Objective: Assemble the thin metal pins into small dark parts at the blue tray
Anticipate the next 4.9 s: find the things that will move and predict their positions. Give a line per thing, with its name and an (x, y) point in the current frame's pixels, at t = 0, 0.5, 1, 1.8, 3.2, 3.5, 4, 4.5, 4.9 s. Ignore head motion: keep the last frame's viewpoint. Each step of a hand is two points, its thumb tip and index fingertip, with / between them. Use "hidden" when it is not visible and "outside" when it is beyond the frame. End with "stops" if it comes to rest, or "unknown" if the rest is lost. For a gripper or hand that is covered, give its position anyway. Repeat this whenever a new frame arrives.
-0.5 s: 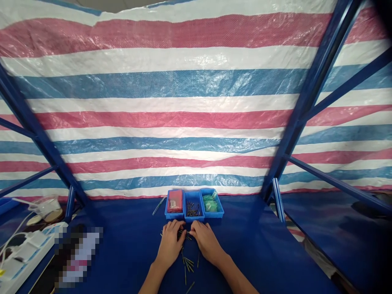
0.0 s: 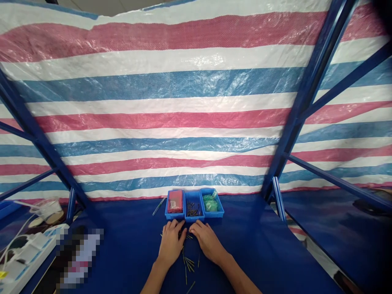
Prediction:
thin metal pin: (189, 230) (192, 223) (196, 219) (195, 218) hidden hidden hidden hidden hidden
thin metal pin: hidden hidden hidden hidden hidden (189, 236) (189, 234) (192, 223) (193, 221)
right hand: (194, 229)/(191, 235) (196, 225)/(190, 225) (198, 220)/(195, 222) (199, 220)/(195, 221) (196, 222)/(195, 225) (193, 230)/(192, 229) (191, 232)/(191, 234) (196, 225)/(190, 224) (196, 224)/(191, 220)

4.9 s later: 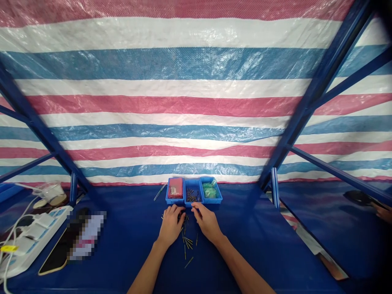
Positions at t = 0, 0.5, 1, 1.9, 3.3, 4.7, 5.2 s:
right hand: (195, 209)/(190, 206) (196, 208)/(191, 208) (201, 205)/(196, 201) (198, 205)/(200, 207) (199, 206)/(196, 208) (201, 204)/(196, 203) (198, 205)/(195, 204)

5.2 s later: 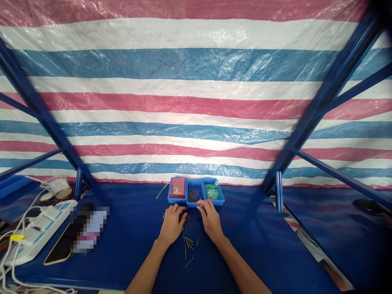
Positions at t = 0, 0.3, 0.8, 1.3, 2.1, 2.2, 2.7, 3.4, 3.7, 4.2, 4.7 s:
right hand: (200, 206)/(197, 205) (200, 206)/(196, 207) (199, 207)/(195, 207) (199, 207)/(196, 207) (199, 206)/(196, 206) (198, 207)/(197, 209) (200, 207)/(195, 208) (199, 207)/(195, 209) (199, 206)/(196, 208) (199, 205)/(199, 213) (202, 201)/(201, 210)

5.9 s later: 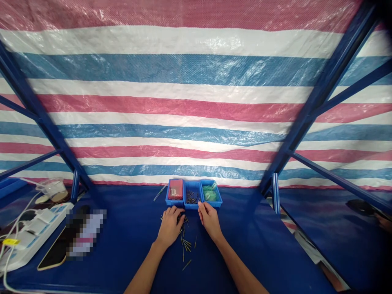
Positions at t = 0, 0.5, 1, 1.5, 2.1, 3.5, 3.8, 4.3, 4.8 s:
thin metal pin: hidden hidden (187, 218) (189, 212) (189, 214) (192, 210) (192, 210) (194, 207) (194, 207)
right hand: (199, 202)/(200, 213) (190, 213)/(192, 214) (189, 218)/(191, 222) (194, 213)/(188, 214) (194, 217)/(186, 212) (194, 210)/(197, 214) (194, 211)/(193, 213) (197, 208)/(193, 208) (197, 209)/(193, 208)

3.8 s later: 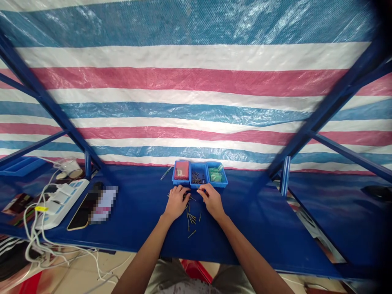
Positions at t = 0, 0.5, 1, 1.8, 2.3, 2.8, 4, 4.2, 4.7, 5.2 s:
thin metal pin: hidden hidden hidden hidden hidden hidden hidden (193, 199) (192, 198) (195, 188)
right hand: (199, 190)/(198, 192) (202, 188)/(198, 188) (203, 188)/(199, 188) (203, 188)/(200, 188) (203, 188)/(200, 188) (203, 188)/(201, 190) (206, 183)/(203, 190) (203, 185)/(199, 185) (195, 195)/(195, 199) (200, 193)/(192, 187)

